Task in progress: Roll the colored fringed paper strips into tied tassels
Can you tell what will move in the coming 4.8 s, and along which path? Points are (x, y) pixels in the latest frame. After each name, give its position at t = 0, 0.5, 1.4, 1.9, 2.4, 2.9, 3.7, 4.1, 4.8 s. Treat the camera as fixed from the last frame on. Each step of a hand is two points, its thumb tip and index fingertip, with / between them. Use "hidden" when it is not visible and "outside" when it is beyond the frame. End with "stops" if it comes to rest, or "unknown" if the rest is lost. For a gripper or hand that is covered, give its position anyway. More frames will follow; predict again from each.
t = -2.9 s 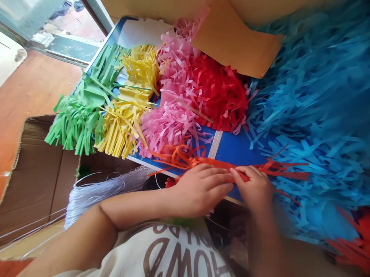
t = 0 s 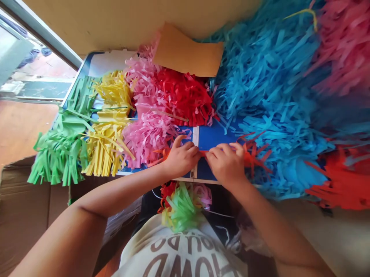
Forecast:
orange fringed paper strip: (203, 153) (207, 156) (205, 154) (204, 154) (205, 159) (204, 158) (202, 156) (198, 190) (183, 186)
left hand: (199, 154)/(197, 157) (192, 157)/(189, 158) (197, 156)/(192, 158) (202, 155)/(200, 157) (191, 157)/(190, 160) (189, 156)/(187, 159) (200, 156)/(200, 155) (203, 167)/(207, 165) (189, 151)/(192, 155)
right hand: (212, 154)/(211, 156) (223, 156)/(222, 158) (214, 154)/(213, 157) (210, 154)/(210, 156) (219, 157)/(221, 160) (219, 154)/(222, 159) (207, 156)/(205, 157) (209, 167)/(202, 162) (246, 123)/(239, 124)

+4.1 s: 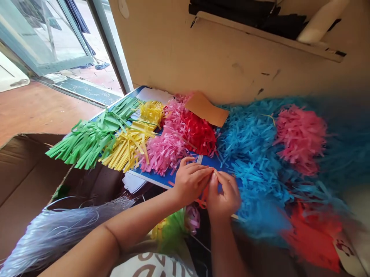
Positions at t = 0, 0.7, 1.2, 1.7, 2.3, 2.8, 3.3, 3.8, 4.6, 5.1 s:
orange fringed paper strip: (205, 189) (192, 187) (192, 191) (192, 199) (191, 201) (191, 197) (188, 201) (190, 198) (190, 193) (189, 191)
left hand: (212, 173)/(214, 174) (202, 164)/(201, 168) (206, 168)/(203, 176) (208, 176)/(205, 184) (210, 176)/(205, 184) (206, 185)/(207, 186) (206, 183)/(208, 185) (207, 183)/(208, 183) (207, 179)/(207, 177) (206, 178)/(207, 175)
right hand: (215, 175)/(213, 170) (239, 161)/(234, 161) (250, 162)/(248, 160) (244, 160)/(242, 157) (234, 162)/(232, 160) (210, 191)/(213, 188) (212, 186)/(215, 179) (210, 185)/(211, 181) (209, 181)/(208, 180) (209, 178)/(208, 177)

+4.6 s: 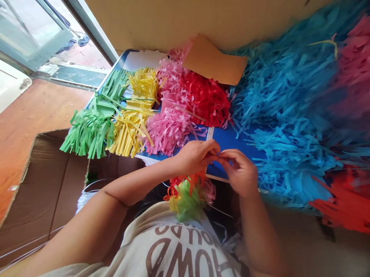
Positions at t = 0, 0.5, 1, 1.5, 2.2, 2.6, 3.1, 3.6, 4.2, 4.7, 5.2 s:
orange fringed paper strip: (199, 174) (198, 171) (200, 173) (200, 182) (211, 186) (212, 211) (201, 185) (215, 211) (208, 201) (210, 203) (209, 206)
white string: (221, 212) (221, 212) (221, 212) (221, 212) (221, 212) (233, 218) (252, 223) (242, 207) (230, 186) (231, 185) (225, 204)
left hand: (218, 157)/(218, 154) (217, 155)/(218, 152) (219, 157)/(219, 152) (222, 165)/(221, 165) (226, 183)/(226, 183) (240, 223)/(235, 224) (223, 198)/(221, 199) (239, 206)/(236, 207) (224, 181)/(220, 180) (225, 184)/(221, 182) (230, 193)/(223, 188)
right hand: (221, 159)/(220, 157) (221, 155)/(219, 154) (220, 153)/(221, 151) (223, 167)/(220, 163) (240, 208)/(238, 203) (256, 229)/(250, 227) unknown

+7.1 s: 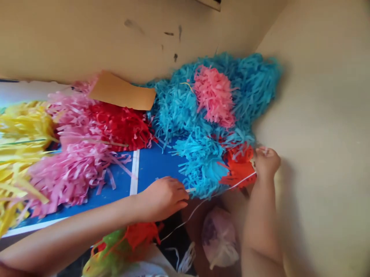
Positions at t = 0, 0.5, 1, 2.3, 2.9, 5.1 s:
white string: (203, 202) (215, 201) (148, 267) hidden hidden hidden
blue paper tassel: (239, 138) (250, 133) (156, 216) (117, 255) (126, 246) (114, 239)
left hand: (187, 204)/(186, 204) (187, 204)/(188, 204) (158, 205)/(164, 195) (115, 234)/(123, 228) (131, 232)/(130, 226) (111, 127)/(115, 128)
right hand: (257, 146)/(257, 147) (260, 133)/(259, 135) (174, 223)/(175, 211) (139, 221)/(141, 215) (140, 215)/(144, 211) unknown

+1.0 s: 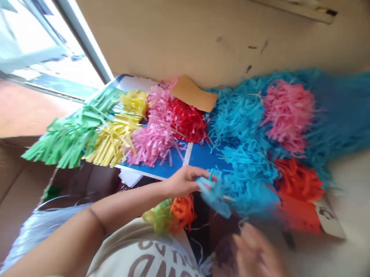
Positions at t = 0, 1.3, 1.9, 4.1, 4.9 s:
blue paper tassel: (214, 194) (178, 206) (180, 204) (160, 199) (160, 199)
brown paper sheet: (193, 94) (193, 94) (193, 94) (193, 94) (195, 69)
left hand: (221, 185)/(221, 181) (190, 190)/(188, 190) (192, 195)/(189, 192) (187, 113)/(188, 115) (190, 103)/(188, 104)
right hand: (225, 208)/(228, 199) (196, 191)/(195, 188) (198, 187)/(197, 187) unknown

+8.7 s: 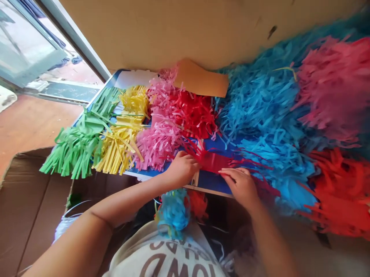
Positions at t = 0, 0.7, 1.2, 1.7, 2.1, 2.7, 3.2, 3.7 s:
left hand: (194, 170)/(199, 170) (184, 160)/(192, 148) (207, 156)/(201, 158) (205, 156)/(200, 157) (209, 155)/(210, 153) (205, 162)/(207, 160) (204, 153)/(200, 156) (202, 153)/(197, 154)
right hand: (223, 175)/(219, 173) (225, 173)/(220, 170) (223, 159)/(224, 163) (222, 157)/(225, 163) (226, 157)/(231, 155) (221, 164)/(219, 158) (223, 156)/(225, 164) (222, 154)/(228, 161)

